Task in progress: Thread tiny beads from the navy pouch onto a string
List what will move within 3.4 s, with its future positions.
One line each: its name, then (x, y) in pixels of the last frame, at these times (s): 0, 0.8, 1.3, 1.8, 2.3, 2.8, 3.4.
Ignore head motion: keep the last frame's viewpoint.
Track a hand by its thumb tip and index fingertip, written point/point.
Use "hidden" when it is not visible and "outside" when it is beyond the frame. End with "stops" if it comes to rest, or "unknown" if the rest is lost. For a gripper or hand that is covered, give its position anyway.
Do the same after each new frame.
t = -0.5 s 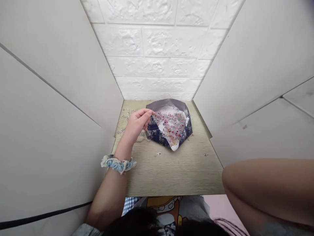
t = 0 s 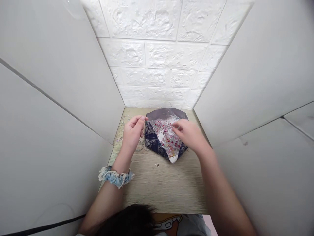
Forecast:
thin string of tiny colorful beads: (139, 143) (127, 130) (130, 134) (130, 134) (130, 134) (129, 135) (132, 139)
left hand: (145, 118)/(147, 120) (154, 124)/(156, 127) (166, 132)/(169, 133) (166, 133)/(169, 134) (165, 133)/(166, 137) (165, 135)/(168, 138) (169, 139)/(169, 138)
right hand: (178, 126)/(175, 127) (172, 132)/(170, 135) (169, 131)/(168, 129) (168, 131)/(168, 129) (166, 134)/(166, 131) (165, 137)/(164, 134) (171, 138)/(167, 140)

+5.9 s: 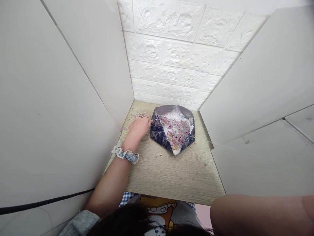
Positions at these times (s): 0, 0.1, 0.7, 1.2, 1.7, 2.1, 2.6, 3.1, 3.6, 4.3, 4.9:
thin string of tiny colorful beads: (140, 115) (140, 115) (140, 116) (137, 116) (139, 121) (140, 121) (140, 123) (139, 121) stops
left hand: (152, 121)/(148, 125) (152, 122)/(148, 125) (144, 128)/(145, 129) (147, 123)/(154, 124) (161, 123)/(165, 124) (171, 122)/(172, 123) (172, 118)/(172, 113) (166, 122)/(165, 126) (163, 123)/(165, 117) (166, 122)/(168, 123) (164, 120)/(165, 122)

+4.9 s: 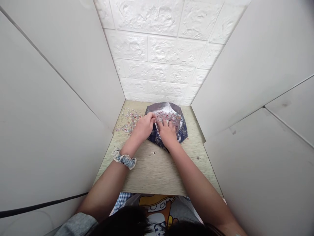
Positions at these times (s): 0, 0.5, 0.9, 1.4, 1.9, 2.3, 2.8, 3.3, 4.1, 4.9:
left hand: (154, 119)/(155, 121) (155, 118)/(153, 124) (152, 113)/(151, 119) (157, 117)/(156, 121) (161, 118)/(158, 124) (165, 119)/(165, 123) (163, 120)/(162, 123) (163, 121)/(161, 125) (165, 125)/(165, 128) (153, 112)/(156, 116)
right hand: (158, 128)/(157, 122) (166, 124)/(163, 125) (171, 121)/(168, 123) (167, 128)/(165, 132) (169, 120)/(166, 120) (166, 120)/(167, 120) (166, 119)/(167, 119) (164, 121)/(165, 120) (164, 123)/(165, 125) (162, 131)/(162, 132)

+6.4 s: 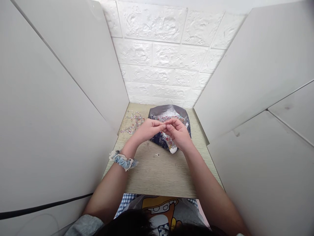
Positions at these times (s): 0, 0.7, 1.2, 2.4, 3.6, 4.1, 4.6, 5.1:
thin string of tiny colorful beads: (135, 123) (135, 122) (135, 122) (130, 125) (129, 125) (136, 122) stops
left hand: (167, 126)/(168, 131) (167, 127)/(164, 134) (169, 125)/(164, 133) (150, 112)/(150, 114) (150, 111)/(149, 113) (167, 126)/(164, 131) stops
right hand: (167, 126)/(168, 124) (164, 128)/(165, 127) (164, 129)/(164, 131) (170, 124)/(167, 124) (165, 136)/(162, 139) (170, 123)/(169, 124) stops

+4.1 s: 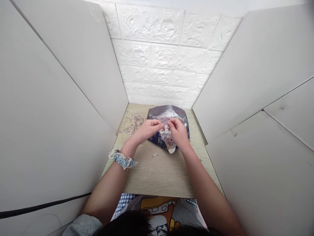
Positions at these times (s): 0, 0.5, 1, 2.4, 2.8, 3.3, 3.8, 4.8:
left hand: (165, 126)/(162, 131) (164, 127)/(164, 131) (164, 127)/(163, 132) (164, 126)/(160, 133) (165, 126)/(161, 133) (165, 125)/(165, 132) (161, 121)/(162, 126) (153, 115)/(152, 120)
right hand: (168, 123)/(167, 124) (167, 124)/(166, 124) (168, 125)/(168, 123) (165, 127)/(165, 125) (165, 125)/(164, 129) (163, 128)/(160, 128) (166, 131)/(167, 138) (163, 133)/(162, 134)

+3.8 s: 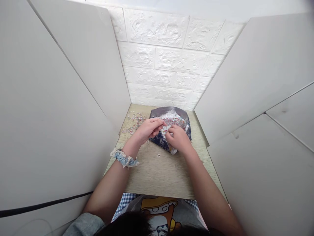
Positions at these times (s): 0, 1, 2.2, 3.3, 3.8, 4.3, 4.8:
left hand: (164, 121)/(165, 126) (156, 116)/(155, 120) (167, 125)/(163, 132) (165, 123)/(165, 127) (166, 123)/(165, 127) (167, 124)/(166, 129) (168, 125)/(166, 129)
right hand: (168, 132)/(169, 138) (165, 133)/(164, 135) (168, 125)/(169, 124) (172, 123)/(171, 121) (172, 123)/(171, 121) (170, 124)/(169, 122) (170, 124)/(168, 123)

